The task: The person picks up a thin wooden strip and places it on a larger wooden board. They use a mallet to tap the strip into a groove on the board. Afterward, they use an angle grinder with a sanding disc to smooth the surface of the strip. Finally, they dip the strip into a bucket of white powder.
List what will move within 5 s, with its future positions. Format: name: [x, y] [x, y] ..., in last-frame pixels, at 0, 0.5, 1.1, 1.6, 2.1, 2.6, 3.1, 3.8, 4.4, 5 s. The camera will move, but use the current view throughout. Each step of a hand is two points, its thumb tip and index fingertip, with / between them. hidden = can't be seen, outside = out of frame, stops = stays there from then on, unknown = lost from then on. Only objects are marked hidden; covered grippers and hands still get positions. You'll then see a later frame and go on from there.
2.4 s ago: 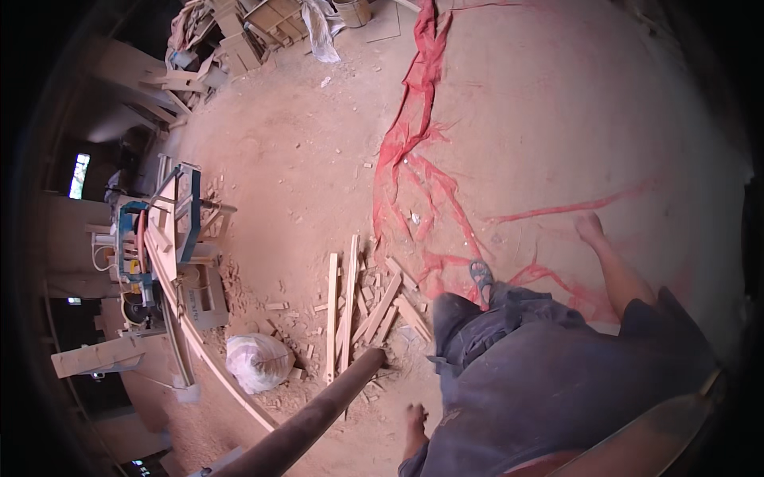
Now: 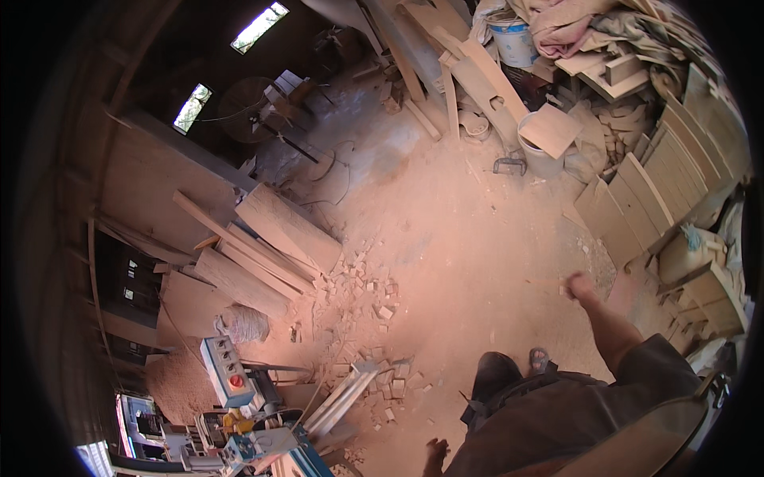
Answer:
thin wooden strip: hidden [521, 202] [444, 118] [347, 65] [324, 56] [322, 55] [310, 57] [297, 57] [286, 59] [288, 58]
left hand: [448, 433]/[441, 432] [403, 302]/[398, 304] [360, 191]/[360, 199] [336, 132]/[334, 137] [315, 58]/[317, 58] [320, 54]/[321, 54] [309, 57]/[309, 57] [296, 57]/[296, 57] [287, 59]/[287, 59] [287, 58]/[288, 58]
right hand: [574, 280]/[574, 285] [531, 199]/[532, 201] [452, 114]/[452, 117] [356, 60]/[356, 62] [336, 50]/[336, 53] [330, 51]/[331, 53] [365, 47]/[367, 49] [334, 48]/[336, 48] [323, 57]/[324, 58] [290, 57]/[290, 58]

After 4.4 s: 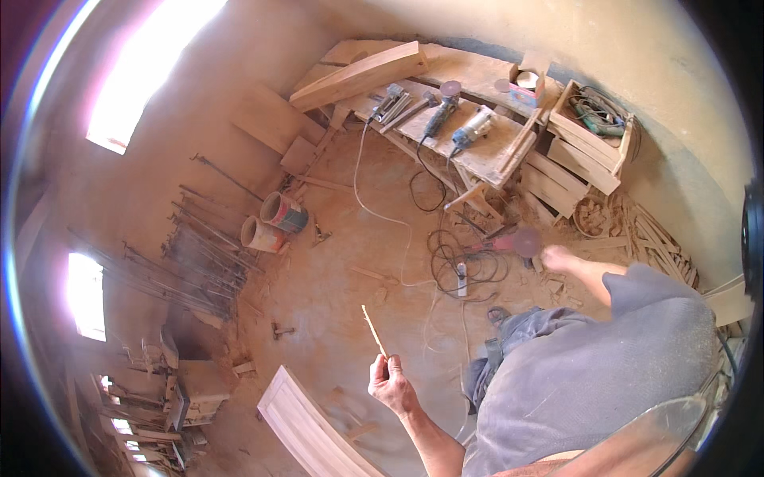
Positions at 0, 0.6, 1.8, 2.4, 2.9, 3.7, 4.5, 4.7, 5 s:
thin wooden strip: [377, 339] [297, 223] [317, 87] [343, 73] stops
left hand: [395, 351]/[389, 348] [292, 222]/[295, 218] [299, 97]/[300, 97] [317, 81]/[313, 75] [321, 78]/[317, 72] [330, 74]/[330, 70] [338, 72]/[336, 72] stops
right hand: [549, 263]/[549, 264] [320, 229]/[322, 234] [326, 78]/[331, 77] [352, 61]/[360, 60] [353, 59]/[362, 58] [357, 62]/[364, 62] [346, 68]/[346, 67] stops

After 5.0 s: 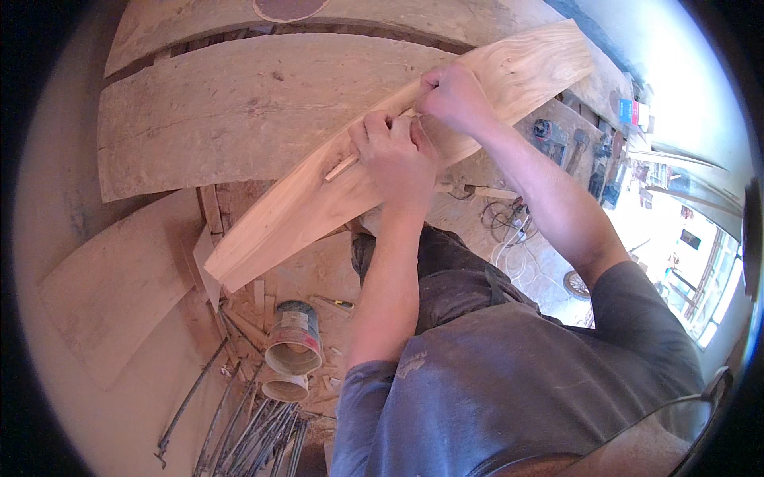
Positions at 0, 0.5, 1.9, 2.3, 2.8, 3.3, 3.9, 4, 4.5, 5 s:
thin wooden strip: [400, 120] [401, 116] [523, 193] [565, 247] [607, 234] [613, 200] stops
wooden frame saw: hidden hidden hidden [571, 199] [571, 199] [571, 199] [560, 189] [558, 188] [569, 200] [622, 249]
left hand: [415, 127]/[411, 126] [405, 125]/[403, 122] [508, 205]/[486, 211] [554, 249]/[541, 257] [601, 235]/[592, 239] [611, 201]/[605, 195] stops
right hand: [422, 101]/[432, 101] [428, 107]/[429, 104] [493, 304]/[498, 295] [476, 333]/[478, 326] [534, 321]/[533, 315] [551, 276]/[547, 275] [550, 203]/[550, 197] [549, 201]/[550, 194] [560, 220]/[553, 222] [606, 270]/[604, 272]

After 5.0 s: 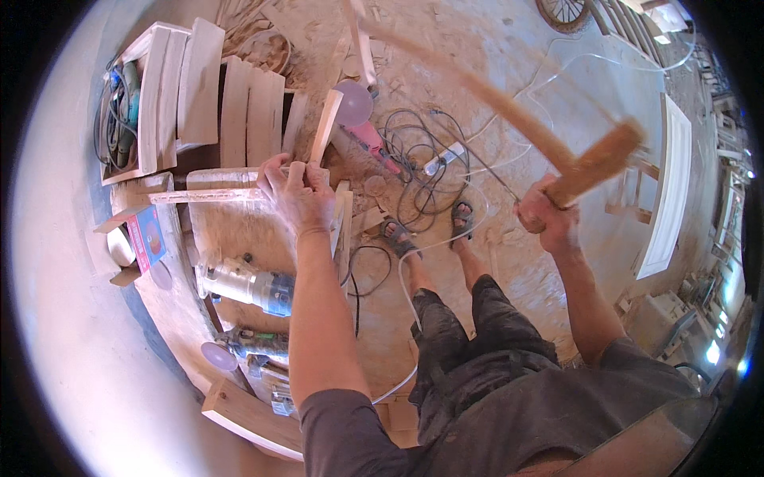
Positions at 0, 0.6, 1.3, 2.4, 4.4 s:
wooden frame saw: [483, 93] [386, 107] [368, 129] [364, 95] [369, 179]
right hand: [532, 195]/[536, 203] [516, 227]/[523, 227] [483, 238]/[494, 242] [479, 197]/[503, 204] [396, 220]/[403, 217]

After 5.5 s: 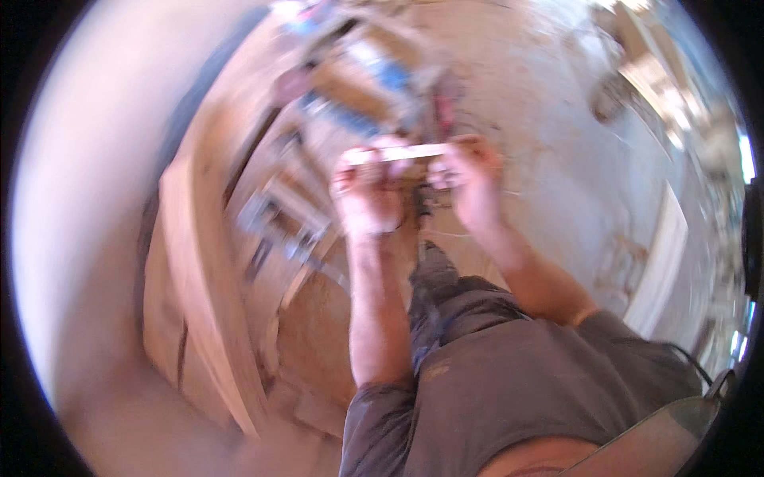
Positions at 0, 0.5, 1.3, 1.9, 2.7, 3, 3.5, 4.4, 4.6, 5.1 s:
thin wooden strip: [400, 153] [283, 351] [218, 357] [215, 349] [213, 342] [212, 341] [216, 350] [211, 345] [212, 352] [217, 355]
left hand: [377, 151]/[380, 153] [304, 337]/[306, 327] [224, 373]/[215, 377] [224, 368]/[221, 368] [218, 359]/[218, 361] [217, 356]/[216, 357] [219, 364]/[219, 365] [217, 359]/[218, 359] [221, 367]/[217, 368] [226, 375]/[227, 376]
right hand: [457, 144]/[456, 148] [293, 352]/[283, 351] [215, 341]/[210, 348] [210, 328]/[203, 331] [226, 278]/[220, 274] [290, 257]/[286, 250] [301, 258]/[296, 251] [241, 330]/[235, 330] [215, 341]/[209, 340] [208, 331]/[204, 329]

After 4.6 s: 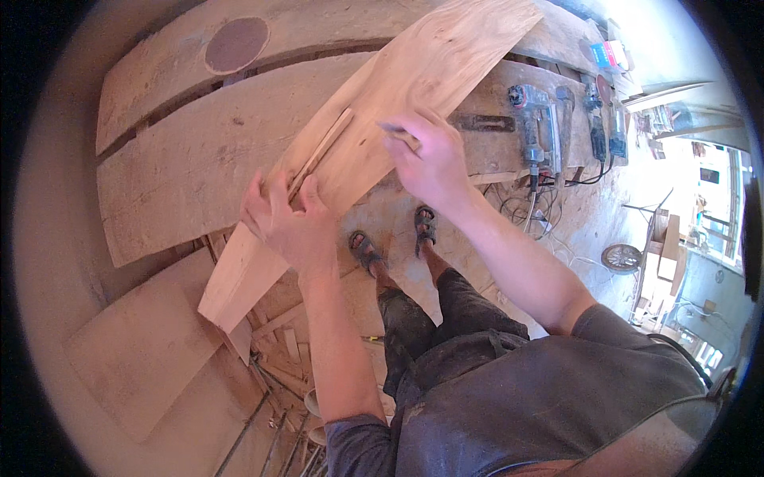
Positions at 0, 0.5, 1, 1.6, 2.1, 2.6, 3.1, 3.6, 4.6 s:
left hand: [306, 183]/[291, 178] [292, 204]/[287, 206] [294, 203]/[289, 205] [290, 201]/[284, 208] [296, 193]/[289, 202] [291, 205]/[268, 205] [292, 205]/[282, 215] stops
right hand: [395, 138]/[388, 125] [357, 115]/[352, 107] [362, 120]/[361, 107] [362, 122]/[363, 116] [365, 114]/[366, 111] [366, 109]/[369, 105] [369, 110]/[369, 107] [366, 112]/[363, 107] [370, 116]/[358, 110]

